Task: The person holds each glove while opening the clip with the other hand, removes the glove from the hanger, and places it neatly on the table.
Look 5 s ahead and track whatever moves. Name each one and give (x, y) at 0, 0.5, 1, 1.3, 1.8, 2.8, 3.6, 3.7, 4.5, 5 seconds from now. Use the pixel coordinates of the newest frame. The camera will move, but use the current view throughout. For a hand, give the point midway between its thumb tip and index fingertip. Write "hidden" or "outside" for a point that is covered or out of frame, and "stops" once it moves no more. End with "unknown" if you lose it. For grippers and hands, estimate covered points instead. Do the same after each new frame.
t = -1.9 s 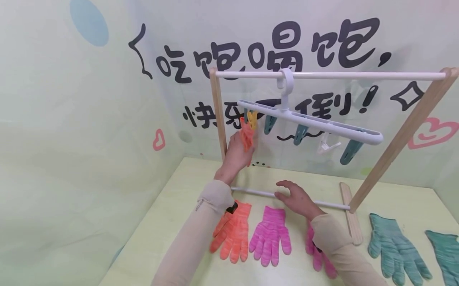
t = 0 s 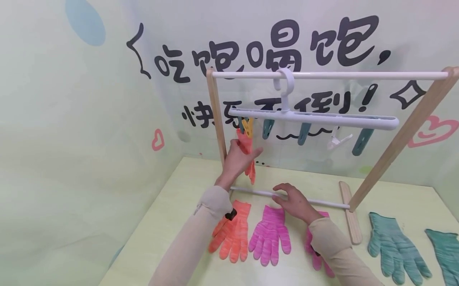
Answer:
orange knit glove: (247, 153) (251, 164) (254, 172) (254, 174) (253, 178) (252, 185) (228, 188) (223, 189) (198, 204) (192, 213)
white clip hanger: (303, 117) (303, 117) (306, 115) (307, 114) (309, 112) (311, 111) (311, 112) (305, 115) (299, 117) (299, 117)
yellow clip: (248, 127) (246, 132) (245, 137) (244, 140) (249, 145) (251, 146) (249, 148) (244, 140) (251, 117) (251, 117)
left hand: (245, 145) (239, 149) (240, 159) (240, 163) (240, 169) (240, 177) (213, 179) (209, 180) (184, 192) (182, 201)
right hand: (267, 193) (264, 189) (263, 167) (254, 155) (239, 145) (240, 150) (236, 148) (236, 148) (254, 160) (262, 167)

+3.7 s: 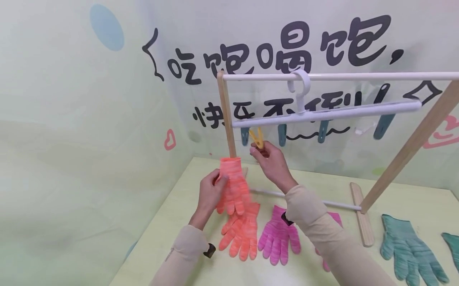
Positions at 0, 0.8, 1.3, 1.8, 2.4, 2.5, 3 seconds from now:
orange knit glove: (234, 188) (209, 202) (202, 211) (202, 219) stops
yellow clip: (257, 138) (264, 116) stops
left hand: (220, 179) (195, 191) (193, 199) (191, 204) stops
right hand: (245, 148) (263, 160) (271, 167) (277, 171) (283, 176) (284, 176) unknown

